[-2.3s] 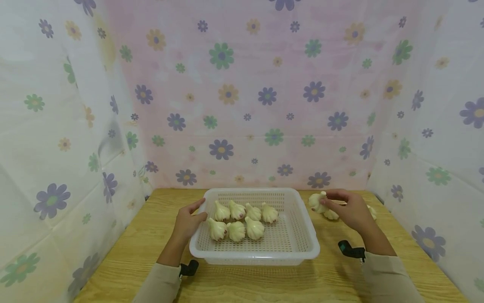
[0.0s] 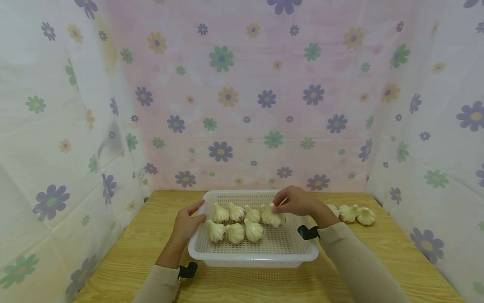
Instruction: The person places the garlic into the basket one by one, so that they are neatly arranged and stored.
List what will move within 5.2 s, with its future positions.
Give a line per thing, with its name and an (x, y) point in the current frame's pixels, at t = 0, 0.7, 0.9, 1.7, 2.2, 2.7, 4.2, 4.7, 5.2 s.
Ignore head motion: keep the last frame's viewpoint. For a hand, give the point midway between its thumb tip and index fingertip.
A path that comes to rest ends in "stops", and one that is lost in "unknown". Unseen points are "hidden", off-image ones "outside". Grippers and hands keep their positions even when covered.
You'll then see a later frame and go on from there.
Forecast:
white garlic bulb: (277, 218) (272, 227) (272, 229) stops
right hand: (278, 211) (274, 220) (275, 221) (276, 225) (275, 219) (289, 202) (365, 194) (365, 205) (365, 212)

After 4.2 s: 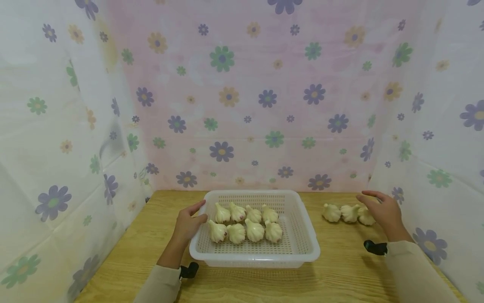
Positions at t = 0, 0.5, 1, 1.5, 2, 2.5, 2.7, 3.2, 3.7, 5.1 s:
white garlic bulb: (366, 216) (366, 216) (366, 216) (367, 216) (368, 217) (371, 217) (372, 211) (360, 196) (342, 187) (283, 184)
right hand: (366, 194) (367, 205) (367, 212) (368, 212) (370, 213) (374, 211) (377, 206) (367, 191) (348, 183) (288, 181)

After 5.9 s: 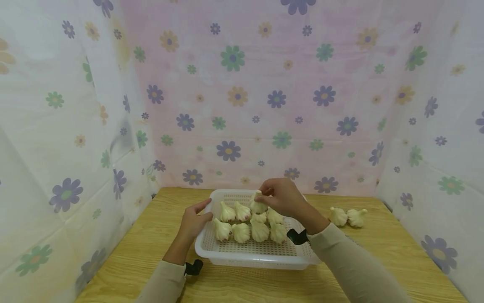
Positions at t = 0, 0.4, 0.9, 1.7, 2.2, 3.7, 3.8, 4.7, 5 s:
white garlic bulb: (259, 204) (245, 214) (234, 233) (227, 243) (226, 245) (221, 247) stops
right hand: (261, 200) (249, 212) (234, 228) (227, 238) (226, 242) (227, 247) (226, 247) (256, 220) (275, 211)

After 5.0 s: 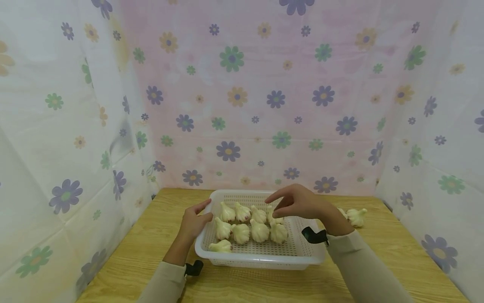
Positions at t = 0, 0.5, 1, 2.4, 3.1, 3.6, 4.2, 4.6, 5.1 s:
white garlic bulb: (342, 214) (342, 214) (342, 214) (342, 214) (336, 215) (334, 215) (331, 209) (330, 202) (326, 195)
right hand: (274, 211) (304, 200) (325, 193) (340, 209) (336, 214) (334, 215) (333, 209) (333, 201) (332, 194)

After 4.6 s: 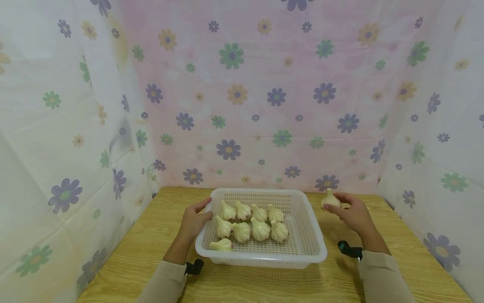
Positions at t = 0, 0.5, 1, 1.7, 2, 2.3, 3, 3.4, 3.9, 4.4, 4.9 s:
white garlic bulb: (330, 201) (327, 194) (321, 192) (300, 193) (290, 196) (277, 201) (258, 221) (248, 236) (243, 244) (240, 246) (239, 245)
right hand: (334, 200) (333, 192) (328, 192) (306, 192) (295, 195) (283, 200) (264, 221) (255, 235) (248, 244) (245, 249) (245, 249)

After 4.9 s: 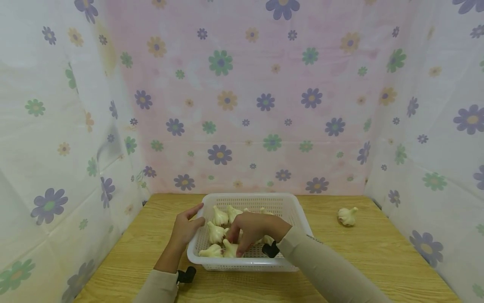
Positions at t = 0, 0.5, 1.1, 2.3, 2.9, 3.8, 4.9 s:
right hand: (237, 253) (236, 252) (242, 242) (282, 214) (318, 190) (357, 200) (349, 212)

